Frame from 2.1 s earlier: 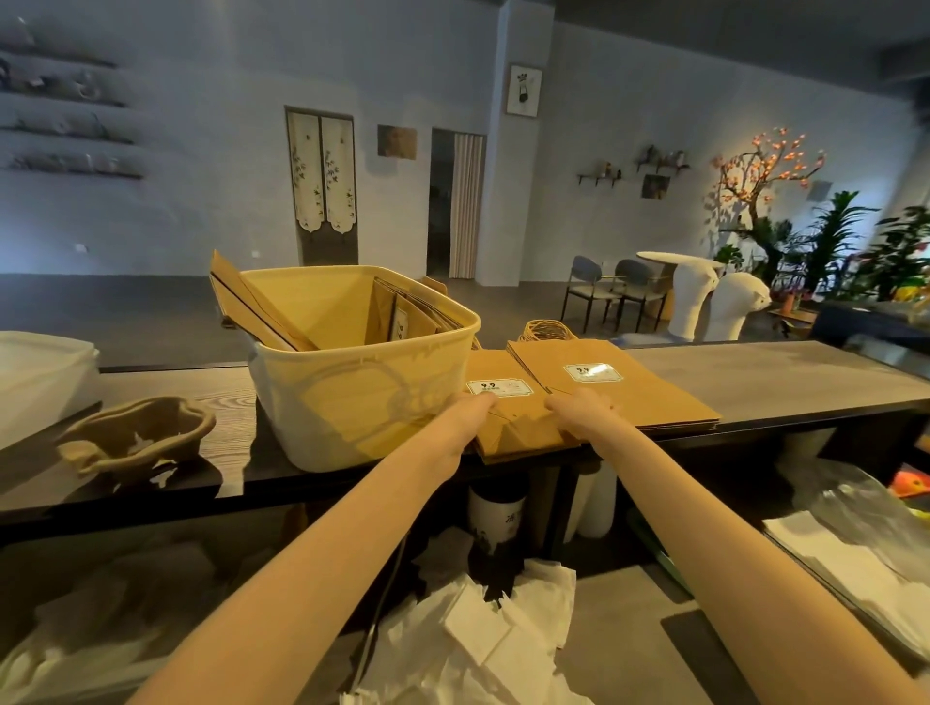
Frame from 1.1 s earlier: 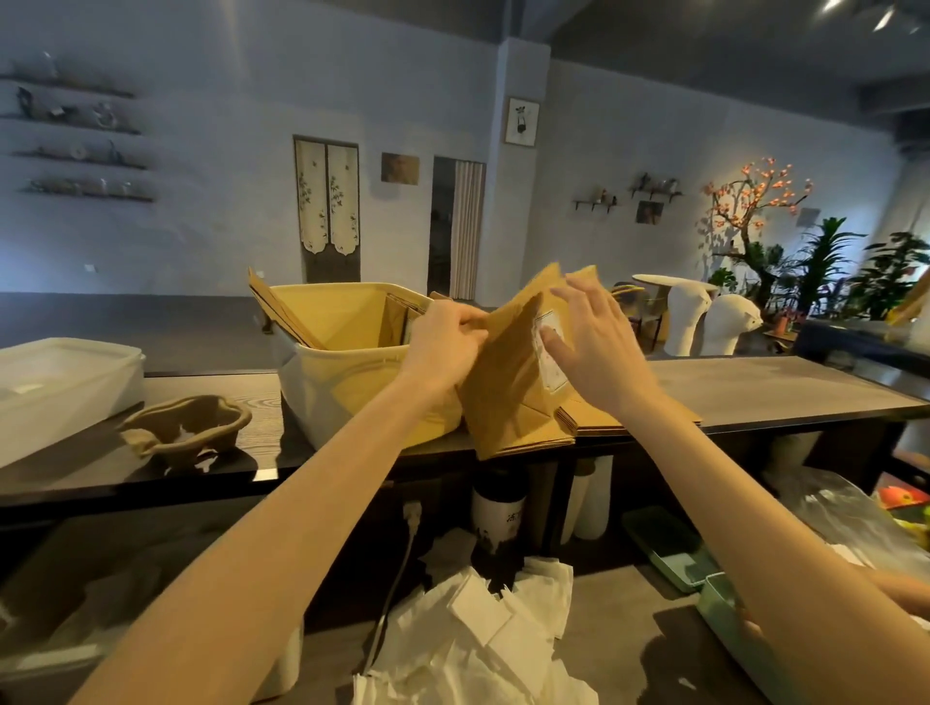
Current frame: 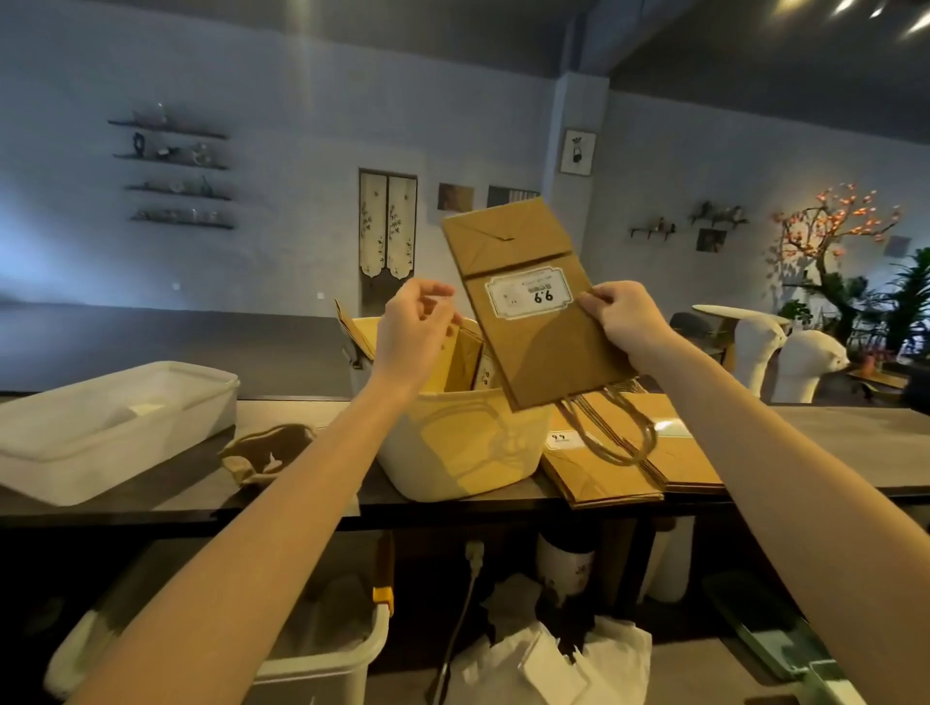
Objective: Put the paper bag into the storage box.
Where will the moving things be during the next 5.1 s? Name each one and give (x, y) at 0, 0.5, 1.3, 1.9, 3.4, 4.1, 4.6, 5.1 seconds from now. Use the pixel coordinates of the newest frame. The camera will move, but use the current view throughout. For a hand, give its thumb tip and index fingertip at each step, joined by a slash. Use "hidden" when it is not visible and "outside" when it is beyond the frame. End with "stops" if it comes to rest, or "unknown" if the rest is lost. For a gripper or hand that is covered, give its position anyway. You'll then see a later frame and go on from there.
small brown paper bag with label: (536, 307) (489, 321) (490, 376) (499, 370) (499, 370) hidden hidden hidden
small brown paper bag with label: (590, 458) (590, 458) (590, 458) (590, 458) (607, 438) (562, 407) (534, 332) (496, 305)
left hand: (445, 292)/(453, 287) (458, 306)/(475, 320) (462, 312)/(473, 330) (571, 405)/(587, 426) (605, 395)/(604, 393) (490, 281)/(501, 289) (452, 286)/(457, 286) (446, 310)/(466, 325)
right hand: (576, 285)/(567, 299) (512, 298)/(516, 292) (489, 353)/(505, 352) (636, 416)/(643, 434) (617, 466)/(633, 408) (593, 384)/(588, 366) (564, 303)/(551, 315) (521, 282)/(524, 285)

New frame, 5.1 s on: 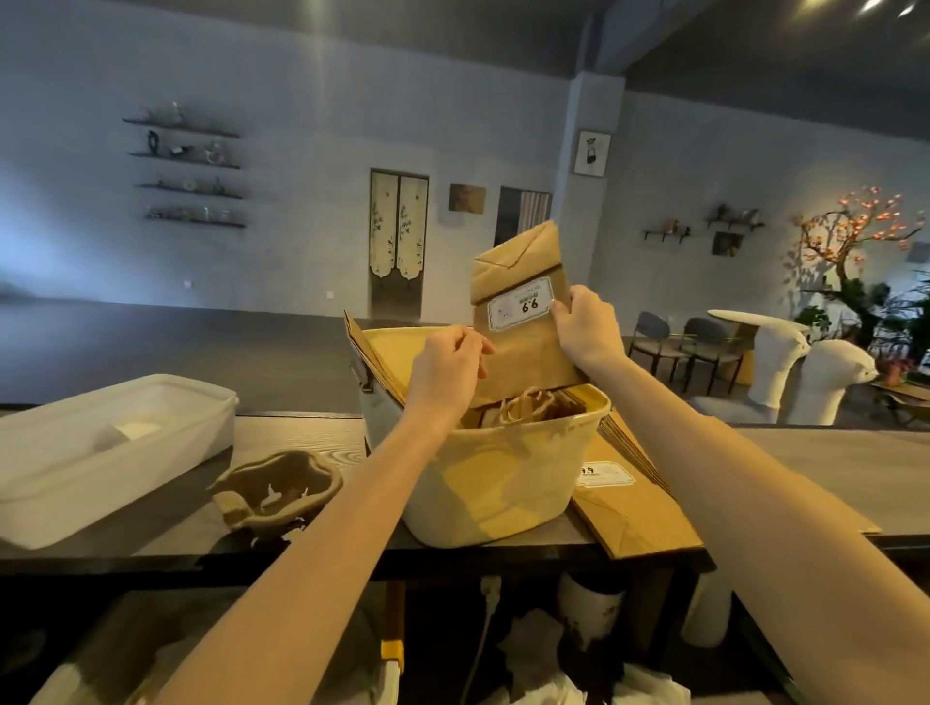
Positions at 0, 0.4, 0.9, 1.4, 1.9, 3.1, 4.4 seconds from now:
small brown paper bag with label: (523, 318) (504, 399) (510, 398) (517, 394) (517, 394) (517, 394) hidden
small brown paper bag with label: (618, 494) (618, 494) (618, 494) (618, 494) (610, 484) (646, 479) (529, 314)
left hand: (471, 328)/(494, 347) (478, 332)/(496, 359) (487, 333)/(503, 363) (608, 403)/(630, 437) (593, 491)/(595, 501) (638, 417)/(640, 400) (471, 321)/(490, 341)
right hand: (554, 294)/(555, 297) (509, 401)/(510, 381) (513, 392)/(528, 376) (656, 423)/(654, 426) (630, 569)/(606, 508) (667, 487)/(667, 387) (561, 303)/(564, 296)

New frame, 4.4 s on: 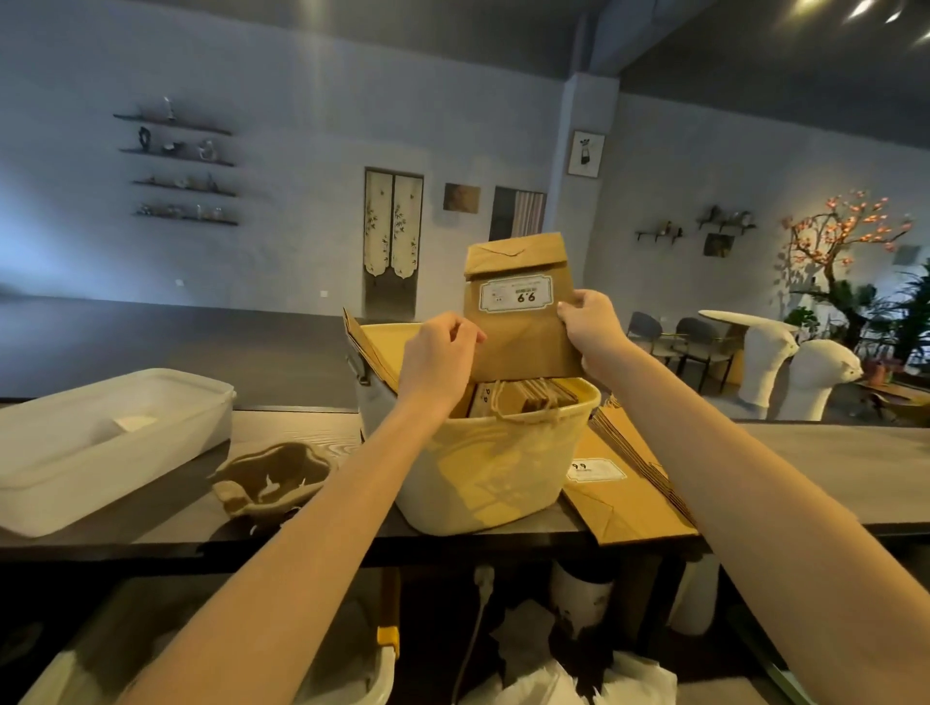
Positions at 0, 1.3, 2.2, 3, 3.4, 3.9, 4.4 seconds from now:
small brown paper bag with label: (522, 310) (488, 381) stops
small brown paper bag with label: (613, 486) (613, 486) (613, 486) (613, 480) (615, 482) (612, 485) (647, 514)
left hand: (465, 315)/(483, 334) (583, 351)/(599, 388) (589, 486)/(576, 495) (588, 500)/(588, 502) (578, 501)/(575, 504) (580, 505)/(574, 505) (609, 529)/(629, 537)
right hand: (553, 299)/(555, 292) (631, 388)/(624, 381) (631, 509)/(606, 490) (589, 532)/(570, 491) (605, 522)/(572, 484) (597, 535)/(583, 520) (608, 566)/(586, 553)

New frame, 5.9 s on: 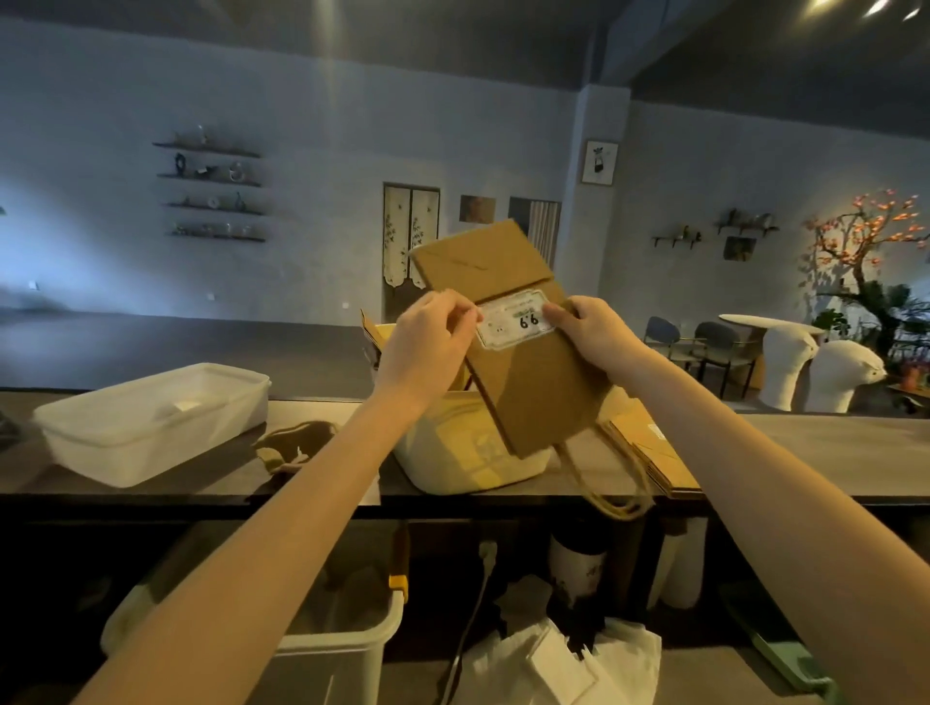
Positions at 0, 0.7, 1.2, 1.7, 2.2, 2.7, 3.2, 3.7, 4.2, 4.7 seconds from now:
small brown paper bag with label: (516, 336) (501, 311) (485, 379) (493, 377) (494, 368) (494, 368) (494, 368) (494, 368) (494, 368) hidden
large brown paper bag with label: (666, 443) (666, 443) (666, 443) (666, 443) (666, 443) (666, 443) (700, 439) (696, 436) (693, 429) (665, 399)
left hand: (473, 306)/(477, 313) (470, 315)/(489, 328) (470, 324)/(483, 340) (475, 325)/(486, 342) (598, 370)/(614, 386) (656, 433)/(668, 442) (690, 446)/(679, 439) (661, 439)/(653, 433) (631, 419)/(638, 414) (599, 284)/(587, 274)
right hand: (539, 300)/(541, 318) (513, 306)/(522, 288) (481, 398)/(479, 382) (492, 384)/(497, 376) (636, 379)/(627, 383) (754, 454)/(766, 445) (764, 466)/(786, 468) (770, 448)/(800, 447) (746, 464)/(758, 451) (672, 365)/(700, 291)

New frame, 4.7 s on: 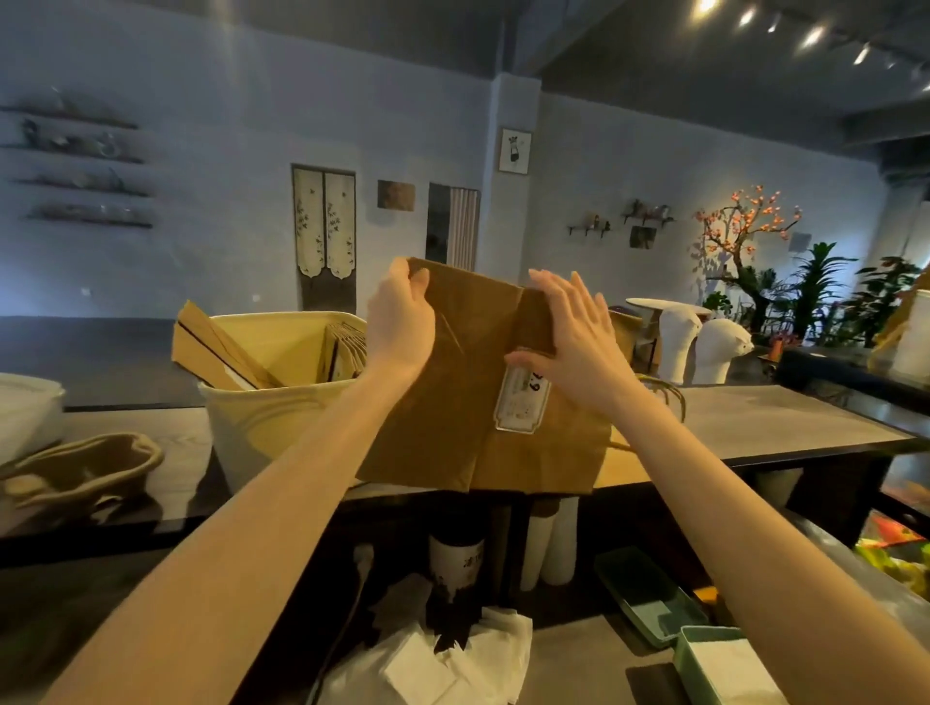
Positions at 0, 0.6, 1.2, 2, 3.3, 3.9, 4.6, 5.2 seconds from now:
large brown paper bag with label: (490, 385) (371, 403) (326, 249) (266, 332) (224, 349) stops
large brown paper bag with label: (628, 454) (628, 454) (628, 454) (628, 454) (628, 454) (628, 454) (551, 431) (504, 403)
left hand: (414, 263)/(410, 252) (241, 239)/(246, 230) (167, 281)/(176, 289) (201, 324)/(179, 317) (317, 255)/(335, 275) (488, 415)/(493, 421) (531, 458)/(519, 450) (467, 328)/(470, 315)
right hand: (504, 349)/(530, 271) (407, 293)/(407, 287) (403, 222)/(416, 232) (262, 282)/(275, 284) (376, 301)/(363, 308) (587, 427)/(597, 423) (588, 461)/(589, 456) (527, 368)/(540, 312)

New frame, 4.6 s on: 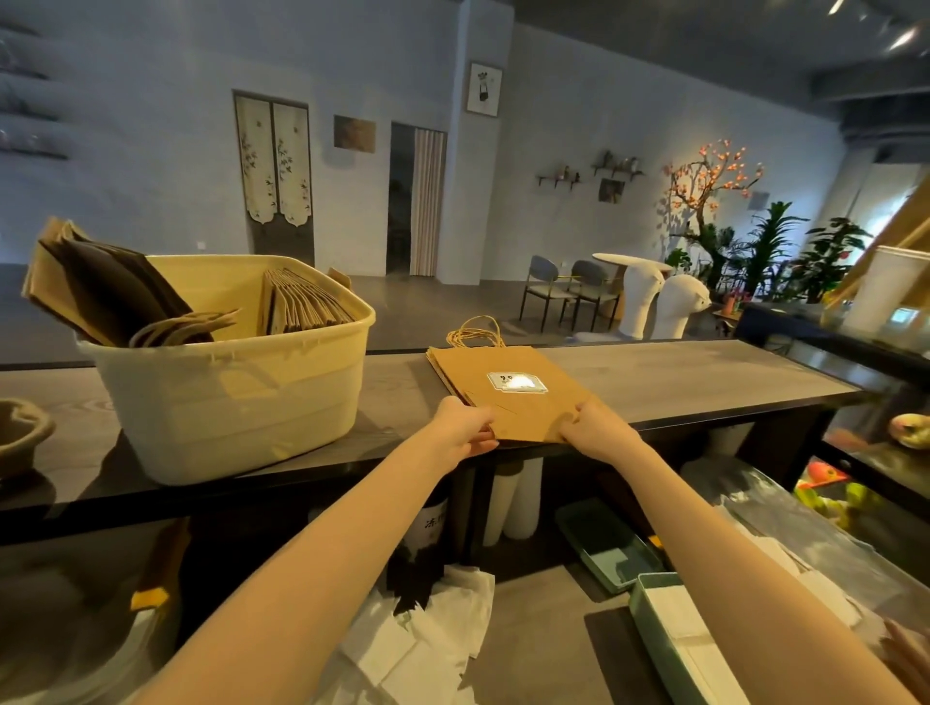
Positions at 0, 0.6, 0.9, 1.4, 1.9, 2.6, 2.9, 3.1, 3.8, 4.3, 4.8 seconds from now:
large brown paper bag with label: (519, 391) (457, 366) (365, 357) (222, 327) (192, 156) (179, 216) (102, 267) (106, 275) (107, 281) (117, 308) (123, 295)
left hand: (496, 419)/(482, 410) (424, 273)/(427, 257) (330, 182)/(356, 173) (229, 180)/(234, 124) (134, 221)/(147, 224) (146, 239)/(152, 241) (121, 277)/(76, 238) (112, 283)/(81, 250) (53, 250)/(51, 220) (58, 215)/(84, 241) (362, 265)/(377, 284)
right hand: (555, 420)/(556, 414) (493, 320)/(508, 256) (440, 278)/(458, 221) (420, 194)/(409, 204) (384, 140)/(396, 156) (285, 167)/(301, 176) (185, 253)/(191, 247) (143, 272)/(166, 263) (163, 283)/(167, 269) (138, 299)/(140, 297) (397, 267)/(383, 277)

